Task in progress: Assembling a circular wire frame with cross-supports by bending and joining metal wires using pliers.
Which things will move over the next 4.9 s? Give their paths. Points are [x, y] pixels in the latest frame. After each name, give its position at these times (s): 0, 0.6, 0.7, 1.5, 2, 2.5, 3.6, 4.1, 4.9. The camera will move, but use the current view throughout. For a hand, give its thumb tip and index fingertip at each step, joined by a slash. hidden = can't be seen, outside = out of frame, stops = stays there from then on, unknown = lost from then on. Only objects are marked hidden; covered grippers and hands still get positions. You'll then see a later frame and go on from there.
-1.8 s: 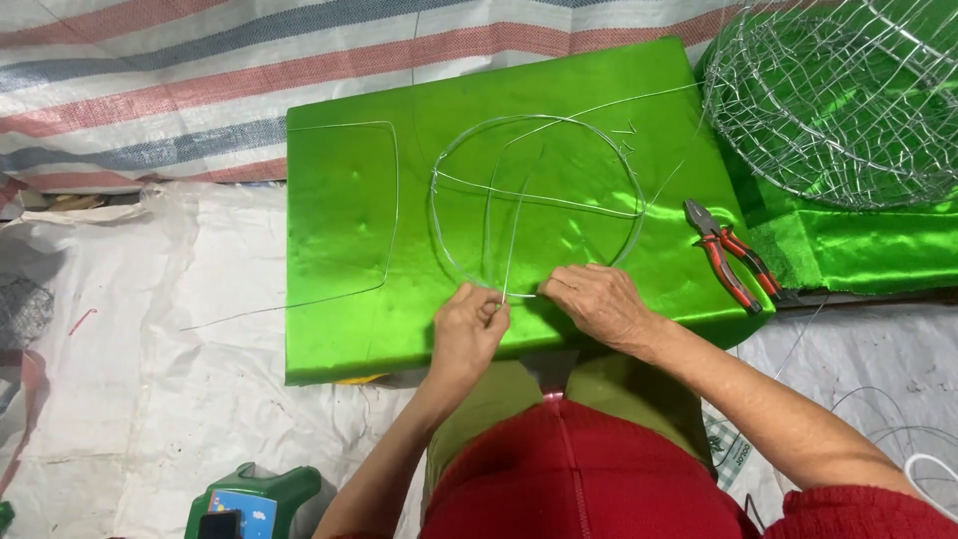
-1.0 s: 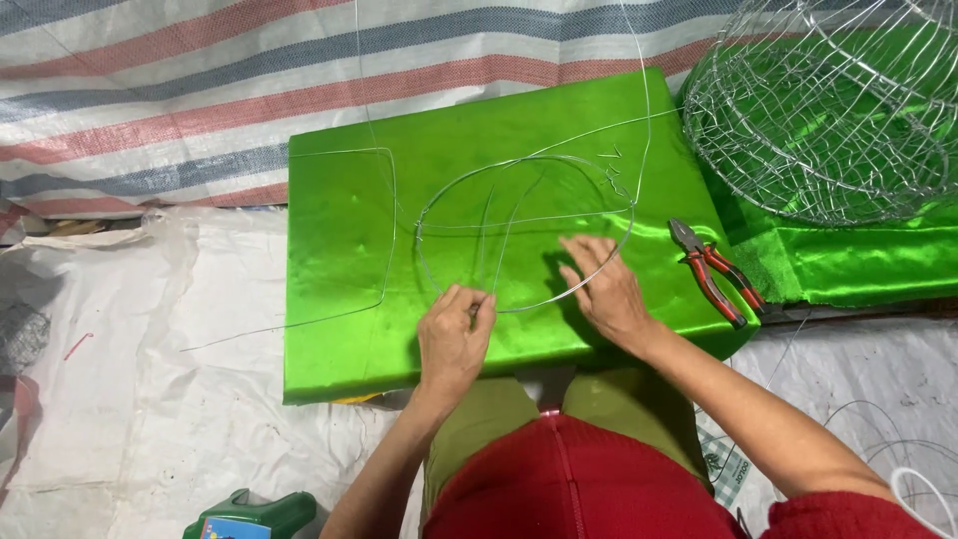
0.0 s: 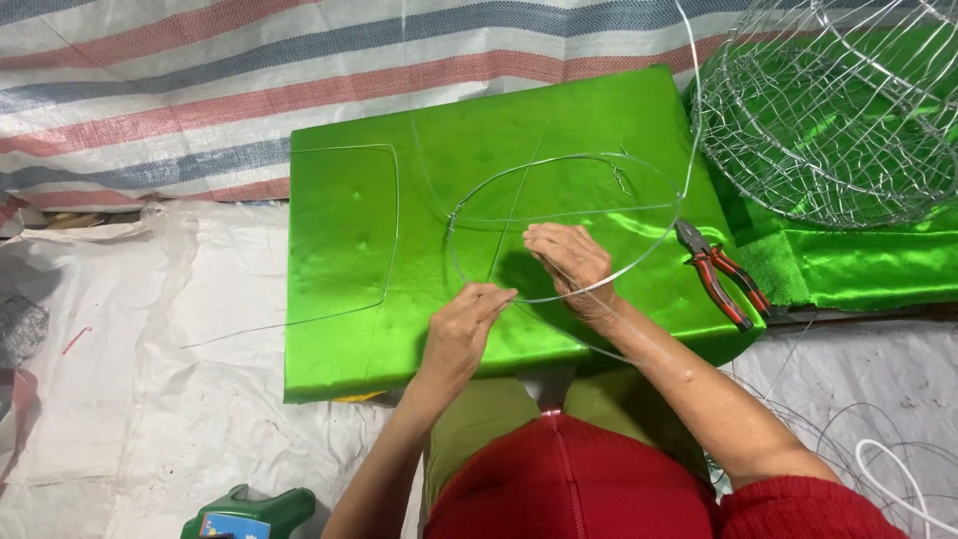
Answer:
circular wire frame with cross wires: [563, 228] [539, 213] [538, 204] [530, 180] [510, 157] [470, 134] [523, 155] [488, 145] [543, 229]
left hand: [500, 305]/[512, 296] [502, 264]/[503, 262] [492, 245]/[498, 241] [423, 180]/[419, 151] [365, 154]/[369, 145] [334, 170]/[321, 162] [378, 136]/[374, 127] [336, 133]/[328, 123] [452, 167]/[446, 160]
right hand: [534, 251]/[527, 248] [544, 252]/[534, 246] [539, 242]/[528, 235] [547, 225]/[531, 205] [563, 200]/[557, 198] [587, 167]/[588, 168] [516, 202]/[528, 213] [538, 222]/[538, 222] [551, 198]/[544, 199]

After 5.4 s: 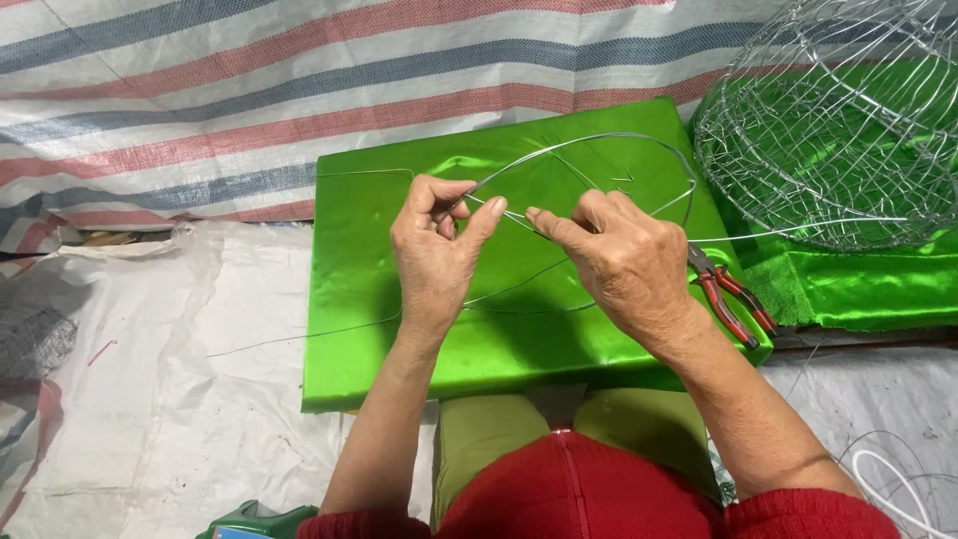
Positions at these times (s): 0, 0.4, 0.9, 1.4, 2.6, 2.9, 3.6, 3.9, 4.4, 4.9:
circular wire frame with cross wires: [566, 222] [570, 230] [574, 215] [580, 225] [557, 244] [550, 253] [560, 258] [554, 238] [544, 247] [535, 245]
left hand: [498, 202]/[475, 190] [514, 208]/[490, 193] [509, 210]/[490, 190] [538, 214]/[527, 200] [531, 194]/[510, 196] [526, 209]/[520, 203] [565, 223]/[542, 221] [554, 198]/[528, 211] [561, 247]/[531, 258] [564, 264]/[533, 284]
right hand: [563, 222]/[540, 219] [579, 218]/[556, 216] [585, 220]/[563, 220] [619, 198]/[629, 237] [540, 173]/[523, 177] [521, 194]/[514, 196] [537, 195]/[542, 204] [531, 199]/[556, 197] [572, 224]/[560, 231] [560, 239]/[570, 264]

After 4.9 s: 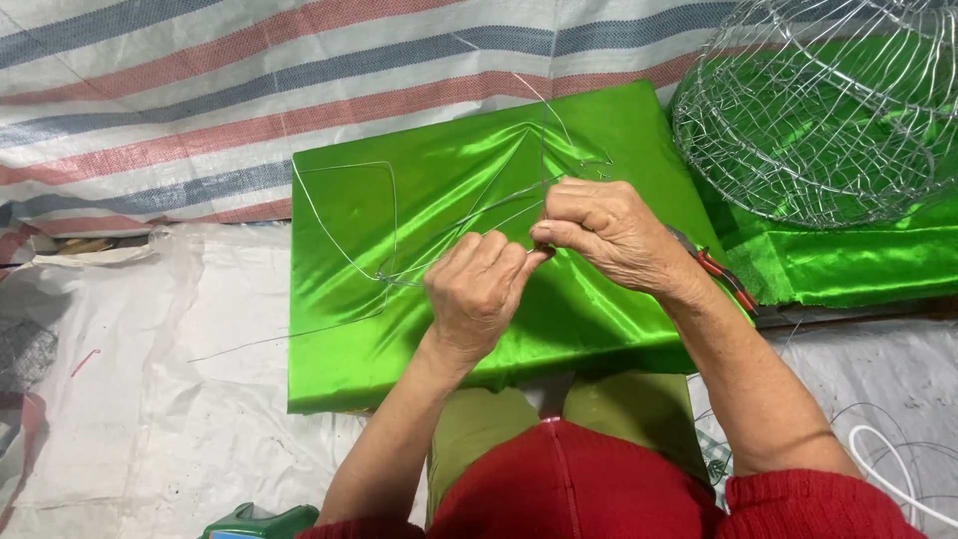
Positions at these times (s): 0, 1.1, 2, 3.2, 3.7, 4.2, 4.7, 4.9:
circular wire frame with cross wires: [512, 232] [577, 265] [600, 279] [651, 266] [676, 296] [652, 282] [497, 248] [431, 199]
left hand: [542, 250]/[512, 271] [454, 258]/[461, 259] [474, 303]/[479, 295] [503, 279]/[515, 278] [504, 282]/[515, 278] [456, 282]/[465, 287] [335, 277]/[346, 267] [266, 256]/[274, 248]
right hand: [536, 225]/[548, 250] [672, 314]/[657, 328] [720, 230]/[723, 192] [786, 214]/[781, 173] [602, 184]/[582, 172] [531, 154]/[538, 120] [545, 125]/[562, 93] [481, 183]/[488, 126]

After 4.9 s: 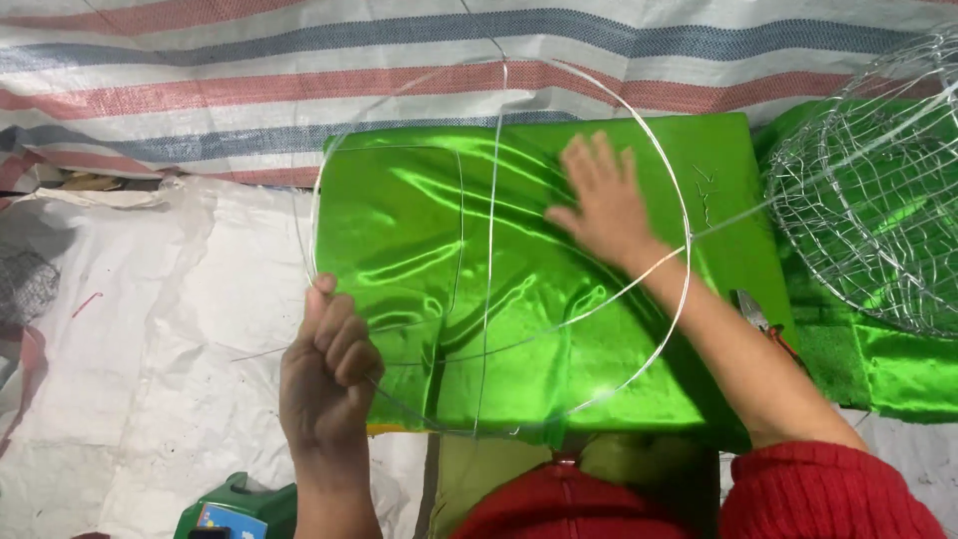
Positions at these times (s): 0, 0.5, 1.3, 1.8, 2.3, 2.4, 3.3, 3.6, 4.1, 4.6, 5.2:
circular wire frame with cross wires: [501, 247] [479, 246] [542, 247] [582, 254] [580, 271] [566, 276] [549, 264] [563, 258] [552, 269] [549, 280] [549, 281]
left hand: [307, 294]/[318, 290] [292, 309]/[297, 307] [383, 281]/[394, 273] [420, 272]/[439, 257] [410, 244]/[428, 246] [407, 248]/[427, 247] [418, 262]/[414, 248] [436, 275]/[426, 264] [443, 315]/[439, 307] [457, 328]/[453, 323] [476, 364]/[482, 361]
right hand: [544, 210]/[562, 145] [458, 430]/[431, 368] [789, 261]/[714, 223] [760, 271]/[729, 252] [742, 296]/[709, 287] [724, 298]/[695, 290] [688, 262]/[666, 257] [696, 255]/[686, 225] [666, 220]/[675, 195] [561, 300]/[546, 265] [558, 290]/[533, 270]

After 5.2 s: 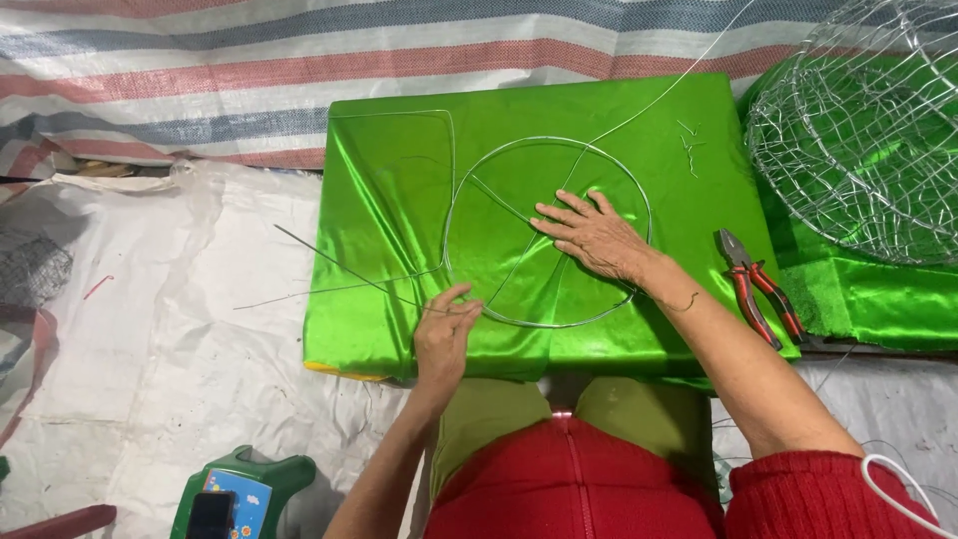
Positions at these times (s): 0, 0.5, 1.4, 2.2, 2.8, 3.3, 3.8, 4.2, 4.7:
left hand: [477, 307]/[483, 307] [505, 324]/[506, 321] [540, 333]/[539, 326] [544, 332]/[537, 324] [548, 329]/[540, 327] [535, 321]/[540, 320] [546, 320]/[551, 315] [549, 321]/[553, 320] [546, 319]/[543, 328]
right hand: [557, 246]/[533, 227] [607, 206]/[594, 185] [535, 212]/[526, 186] [554, 264]/[555, 246] [575, 328]/[570, 307] [557, 344]/[558, 346] [583, 335]/[581, 345] [585, 339]/[581, 349] [571, 304]/[574, 320]

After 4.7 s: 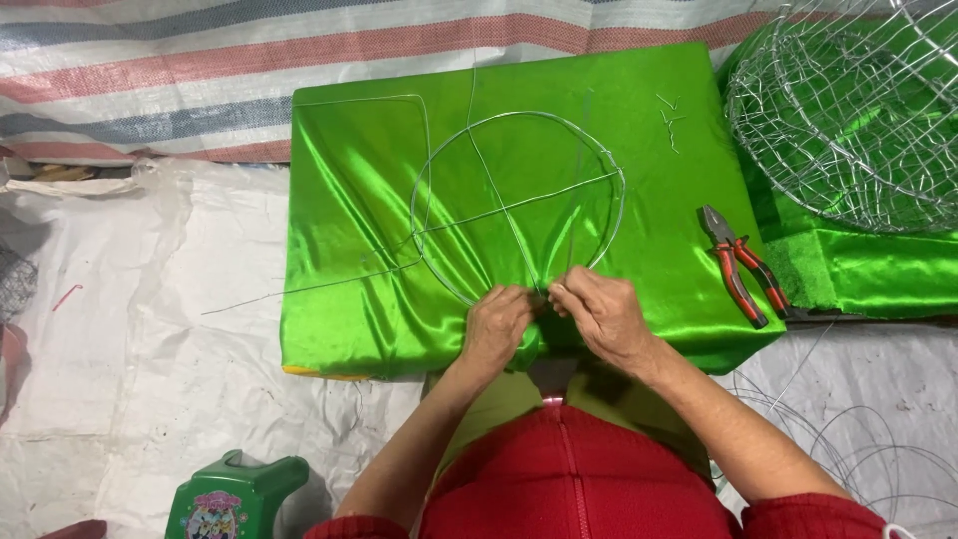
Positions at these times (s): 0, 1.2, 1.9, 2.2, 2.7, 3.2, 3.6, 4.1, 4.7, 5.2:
circular wire frame with cross wires: [516, 207] [532, 251] [539, 250] [533, 242] [536, 239] [545, 240] [556, 241] [556, 247] [565, 250] [565, 250]
left hand: [531, 305]/[529, 315] [511, 356]/[517, 354] [523, 358]/[523, 354] [522, 344]/[523, 343] [525, 339]/[531, 338] [539, 342]/[544, 341] [539, 346]/[541, 345] stops
right hand: [555, 290]/[560, 306] [505, 172]/[519, 144] [543, 221]/[549, 191] [570, 343]/[589, 328] [567, 328]/[598, 331] [559, 270]/[551, 242] [549, 254]/[540, 231] [558, 167]/[558, 145] [549, 152]/[556, 148] [561, 157]/[560, 151]

